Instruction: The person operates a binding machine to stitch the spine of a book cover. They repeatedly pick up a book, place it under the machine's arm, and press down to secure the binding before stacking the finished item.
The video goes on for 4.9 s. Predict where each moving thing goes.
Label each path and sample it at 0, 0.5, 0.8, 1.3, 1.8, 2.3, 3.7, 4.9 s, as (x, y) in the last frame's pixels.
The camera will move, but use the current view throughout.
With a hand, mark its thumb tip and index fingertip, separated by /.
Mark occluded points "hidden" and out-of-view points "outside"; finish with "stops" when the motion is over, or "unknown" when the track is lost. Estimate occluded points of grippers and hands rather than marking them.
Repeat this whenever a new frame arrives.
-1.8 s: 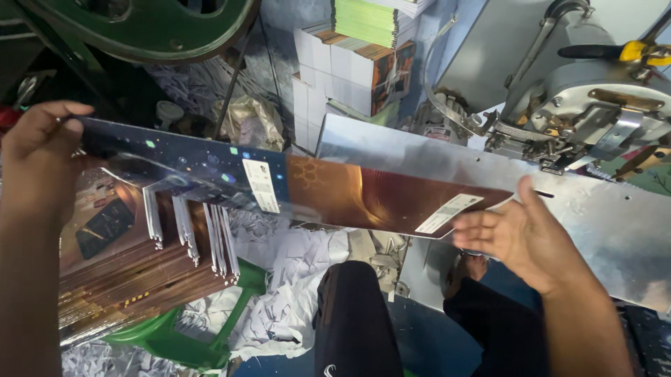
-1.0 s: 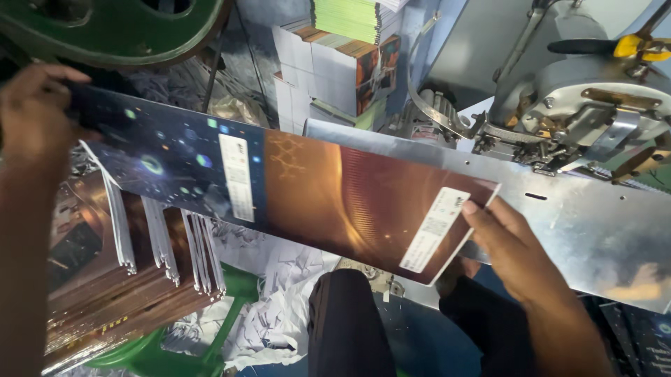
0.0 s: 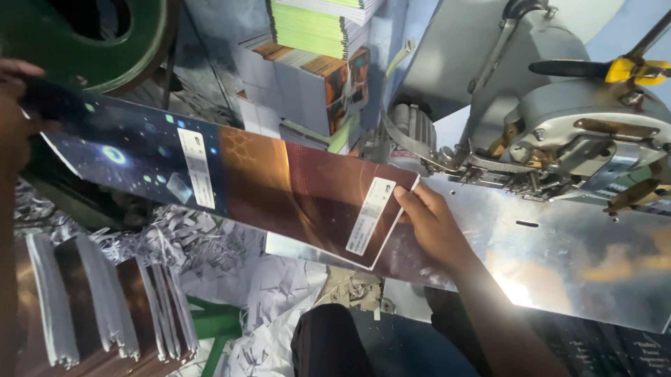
long blue and brown notebook: (225, 175) (268, 197) (303, 204) (331, 214) (358, 218) (385, 220) (430, 230) (467, 234)
left hand: (56, 119)/(38, 78) (128, 112)/(143, 108) (174, 126)/(187, 122) (208, 134)/(222, 128) (231, 135)/(245, 134) (253, 138)/(267, 138) (320, 158)/(297, 133) (353, 165)/(328, 137)
right hand: (403, 192)/(389, 186) (421, 193)/(428, 207) (450, 197)/(453, 216) (484, 205)/(496, 217) (518, 208)/(530, 233) (548, 216)/(583, 196) (598, 230)/(612, 200) (648, 232)/(659, 202)

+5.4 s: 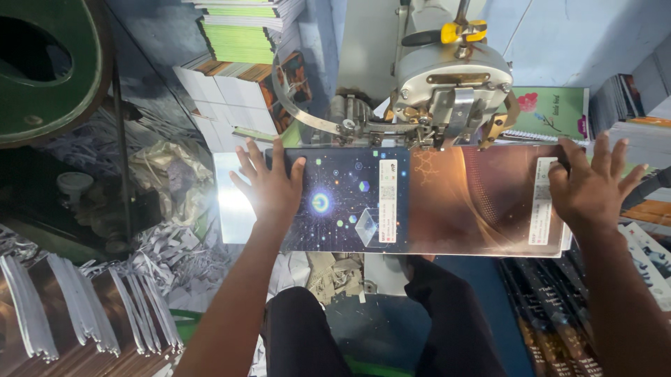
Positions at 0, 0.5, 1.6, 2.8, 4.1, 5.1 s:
long blue and brown notebook: (410, 200) (415, 203) (457, 201) (486, 204) (529, 201) (566, 201)
left hand: (300, 161)/(276, 140) (308, 165)/(279, 146) (341, 188)/(326, 163) (365, 191)/(354, 165) (406, 191)/(398, 162) (429, 207)/(418, 167)
right hand: (557, 169)/(566, 141) (563, 172)/(571, 143) (476, 174)/(489, 146) (450, 176)/(462, 145) (453, 174)/(456, 148) (486, 176)/(487, 148)

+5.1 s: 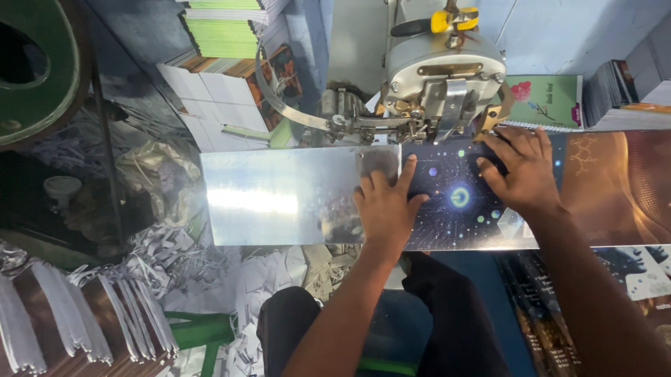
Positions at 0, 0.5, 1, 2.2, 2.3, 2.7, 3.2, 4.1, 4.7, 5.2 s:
long blue and brown notebook: (564, 190) (570, 190) (561, 188) outside outside outside outside (624, 296) stops
left hand: (425, 199)/(413, 159) (428, 199)/(417, 158) (430, 199)/(417, 161) (431, 204)/(419, 165) (429, 205)/(417, 166) (426, 207)/(415, 167) (427, 208)/(415, 169) (426, 207)/(416, 167) (406, 209)/(402, 168) (366, 197)/(351, 159)
right hand: (482, 167)/(483, 138) (484, 166)/(488, 137) (551, 180)/(523, 131) outside outside outside outside (633, 197)/(656, 170) (506, 181)/(512, 153) (403, 185)/(402, 159)

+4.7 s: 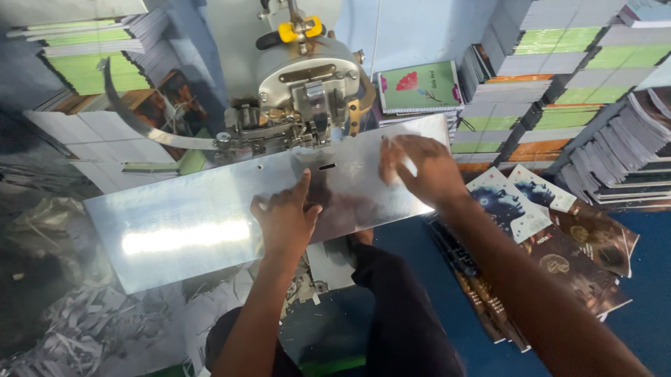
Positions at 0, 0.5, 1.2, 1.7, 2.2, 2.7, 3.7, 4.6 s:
left hand: (318, 210)/(304, 172) (273, 207)/(248, 174) (192, 251)/(156, 221) (55, 339)/outside outside outside outside (139, 360)/(96, 348)
right hand: (397, 165)/(397, 139) (303, 189)/(296, 164) (248, 204)/(240, 173) (242, 205)/(236, 172) (242, 207)/(236, 174) (244, 208)/(238, 174) (243, 210)/(235, 175) (115, 316)/(110, 316)

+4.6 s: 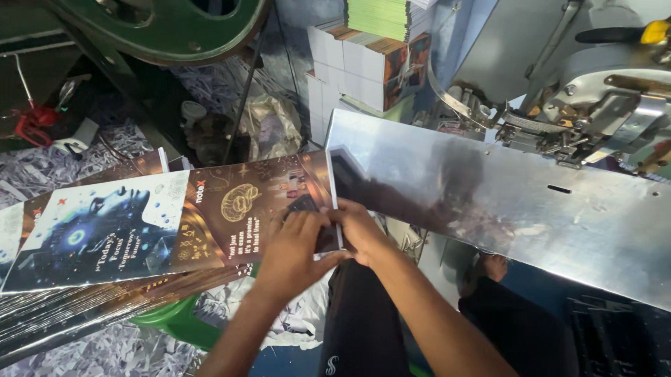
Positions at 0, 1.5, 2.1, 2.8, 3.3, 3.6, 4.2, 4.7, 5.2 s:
long blue and brown notebook: (180, 222) (213, 218) (259, 215) (284, 210) (302, 185) (302, 196) (314, 185) (277, 128) (282, 102)
left hand: (342, 256)/(323, 227) (280, 161)/(263, 155) (231, 149)/(210, 170) (145, 160)/(146, 176) (100, 189)/(104, 165) (107, 166)/(108, 163) (140, 109)/(145, 106) (136, 57)/(142, 53) (172, 56)/(177, 50)
right hand: (325, 211)/(319, 209) (353, 225)/(346, 224) (410, 239)/(400, 236) (434, 244)/(423, 244) (462, 229)/(453, 232) (517, 209)/(462, 228) (521, 258)/(511, 270) (444, 232)/(428, 219) (423, 188)/(419, 193)

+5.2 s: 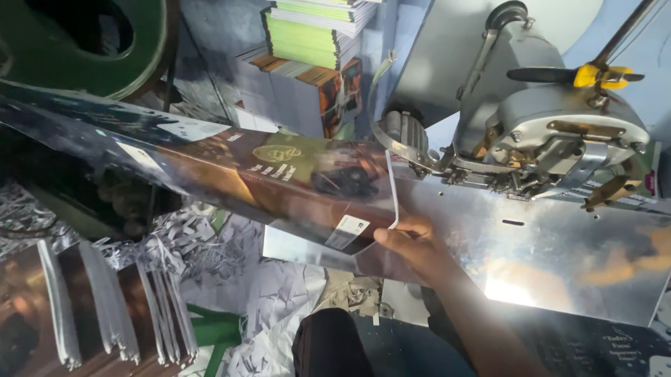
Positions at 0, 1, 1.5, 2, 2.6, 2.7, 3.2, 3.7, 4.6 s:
long blue and brown notebook: (199, 168) (302, 213) (340, 217) (369, 217) (380, 220) (379, 221) (386, 223) (419, 229) (448, 232)
left hand: (45, 107)/(51, 99) (175, 144)/(179, 132) (213, 146)/(213, 128) (237, 147)/(241, 135) (246, 149)/(249, 138) (245, 150)/(249, 138) (249, 154)/(254, 145) (282, 161)/(284, 146) (310, 164)/(312, 148)
right hand: (382, 231)/(379, 235) (458, 210)/(454, 222) (507, 214)/(502, 233) (535, 219)/(549, 226) (545, 221)/(557, 188) (546, 222)/(558, 190) (550, 226)/(562, 192) (587, 231)/(599, 198) (621, 232)/(633, 201)

